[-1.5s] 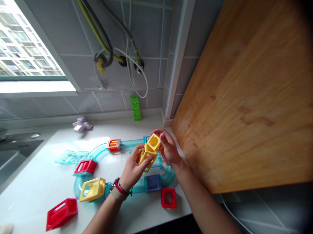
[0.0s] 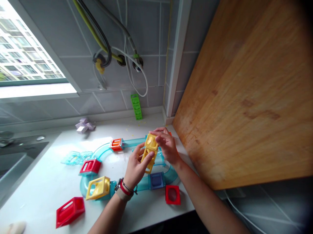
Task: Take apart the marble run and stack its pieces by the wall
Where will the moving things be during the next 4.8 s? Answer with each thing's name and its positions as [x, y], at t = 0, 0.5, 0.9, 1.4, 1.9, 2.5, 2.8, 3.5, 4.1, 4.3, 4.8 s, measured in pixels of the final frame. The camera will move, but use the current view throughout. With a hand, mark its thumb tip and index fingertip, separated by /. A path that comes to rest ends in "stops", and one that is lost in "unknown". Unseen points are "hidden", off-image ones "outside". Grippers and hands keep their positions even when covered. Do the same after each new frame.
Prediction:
yellow block stack: [149, 159] [148, 159] [147, 161] [144, 158] [146, 157] [140, 156] [146, 158] [148, 156] [147, 157] [146, 158] [145, 158]
yellow cube block: [152, 142] [153, 141] [148, 141] [141, 140] [142, 137] [135, 137] [146, 138] [148, 136] [147, 137] stops
left hand: [154, 153]/[151, 145] [153, 154]/[148, 143] [143, 148]/[148, 146] [139, 146]/[142, 147] [137, 146]/[142, 144] [132, 146]/[137, 144] [142, 147]/[145, 141] [138, 146]/[143, 142] [144, 148]/[145, 141] [142, 147]/[145, 142] [141, 146]/[144, 142]
right hand: [156, 136]/[150, 133] [152, 138]/[150, 134] [156, 136]/[148, 129] [149, 142]/[148, 128] [150, 138]/[145, 135] [143, 146]/[142, 140] [149, 141]/[146, 137] [152, 137]/[149, 135] [151, 138]/[147, 136] [151, 139]/[149, 130] [153, 142]/[149, 131]

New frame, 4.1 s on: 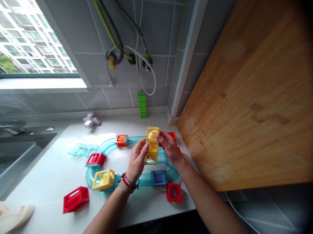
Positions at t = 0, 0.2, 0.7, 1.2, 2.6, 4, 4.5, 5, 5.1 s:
yellow block stack: [152, 153] [150, 155] [149, 155] [150, 154] [151, 156] [143, 153] [148, 163] [146, 155] [146, 156]
yellow cube block: [153, 135] [153, 135] [152, 135] [152, 135] [155, 138] [135, 134] [151, 144] [146, 143] [146, 142]
left hand: [149, 145]/[150, 138] [148, 144]/[150, 139] [147, 143]/[149, 140] [147, 144]/[148, 139] [150, 145]/[151, 140] [133, 141]/[143, 139] [155, 158]/[152, 146] [150, 150]/[146, 143] [150, 149]/[146, 143]
right hand: [157, 136]/[153, 133] [157, 136]/[155, 128] [158, 140]/[155, 129] [157, 137]/[157, 127] [157, 138]/[158, 134] [163, 134]/[158, 135] [163, 134]/[159, 138] [92, 201]/[77, 177] [98, 192]/[88, 176]

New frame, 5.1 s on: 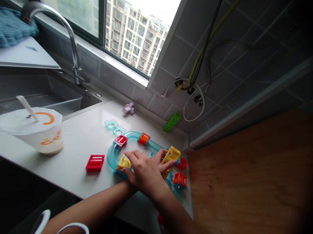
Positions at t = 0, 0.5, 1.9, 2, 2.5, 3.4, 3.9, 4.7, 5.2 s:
yellow block stack: [167, 165] [165, 171] [168, 174] [168, 174] [168, 174] [169, 173] [167, 168] [176, 162] [165, 123]
yellow cube block: [173, 154] [173, 156] [177, 162] [177, 160] [177, 161] [178, 161] [174, 155] [183, 152] [170, 115]
yellow cube block: [124, 163] [176, 139] [182, 151] [185, 150] [182, 152] [181, 153] [176, 146] [182, 142] [171, 107]
left hand: [176, 162]/[172, 155] [176, 160]/[174, 156] [174, 156]/[175, 159] [174, 156]/[175, 159] [174, 157]/[175, 157] [175, 159]/[175, 157] [171, 154]/[171, 152] [179, 153]/[177, 146] [170, 113]/[168, 115]
right hand: [124, 168]/[124, 151] [185, 145]/[180, 138] [186, 156]/[187, 144] [187, 157]/[191, 144] [189, 156]/[189, 145] [186, 155]/[189, 148] [181, 155]/[185, 145] [193, 157]/[190, 146] [191, 154]/[184, 150]

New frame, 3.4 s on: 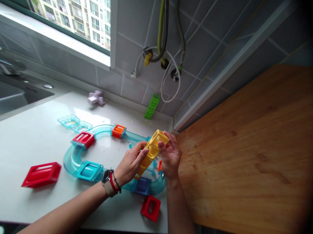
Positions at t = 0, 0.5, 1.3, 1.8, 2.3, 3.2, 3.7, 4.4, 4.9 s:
yellow block stack: [143, 166] [142, 160] [153, 154] [142, 110] [141, 113] [140, 112] [139, 111] [140, 112] [141, 110]
yellow cube block: [152, 151] [149, 145] [165, 142] [146, 99] [145, 104] [142, 103] [141, 103] [142, 104] [144, 102]
yellow cube block: [159, 140] [153, 133] [165, 130] [147, 90] [147, 97] [143, 96] [142, 97] [145, 98] [147, 96]
left hand: [148, 149]/[152, 146] [144, 144]/[147, 141] [151, 141]/[151, 134] [142, 96]/[142, 99] [142, 107]/[141, 101] [140, 112]/[138, 104] [138, 112]/[137, 108] [137, 116]/[137, 114] [138, 117]/[138, 112]
right hand: [160, 142]/[164, 133] [155, 142]/[161, 130] [167, 143]/[166, 130] [169, 139]/[162, 136] [163, 140]/[157, 138] [159, 141]/[153, 140] [163, 135]/[158, 134] [147, 114]/[148, 113] [146, 116]/[148, 115]

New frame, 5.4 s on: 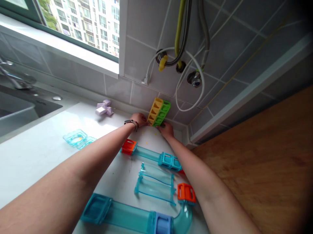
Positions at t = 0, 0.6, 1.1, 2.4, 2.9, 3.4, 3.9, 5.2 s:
red cube block: [51, 201] [51, 201] [51, 201] [51, 201] [51, 201] [51, 201] [51, 201] outside
left hand: [150, 125]/[146, 121] [151, 124]/[150, 121] [152, 119]/[150, 114] outside/[153, 207] outside outside outside outside

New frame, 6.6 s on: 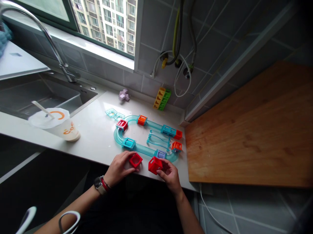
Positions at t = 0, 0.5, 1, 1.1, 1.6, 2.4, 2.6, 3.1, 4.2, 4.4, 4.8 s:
red cube block: [156, 165] [138, 158] stops
red cube block: [122, 125] [122, 125] [122, 125] [122, 125] [122, 124] [121, 126] [119, 126] [117, 127] [132, 115] [147, 124] [147, 152]
left hand: [138, 168]/[137, 153] [135, 166]/[137, 154] [133, 168]/[137, 155] [127, 166]/[131, 151] [127, 125]/[121, 117] [125, 127]/[119, 119] [124, 129]/[115, 119] [119, 133]/[113, 122] [111, 130]/[107, 124] [115, 149]/[112, 138] [134, 166]/[134, 149]
right hand: [157, 172]/[159, 160] [135, 167]/[143, 155] [133, 169]/[141, 155] [138, 170]/[147, 151] [130, 122]/[125, 116] [132, 120]/[126, 113] [127, 127]/[118, 121] [119, 126]/[118, 127] [129, 118]/[132, 108] [146, 125]/[148, 119] [142, 155]/[151, 146]

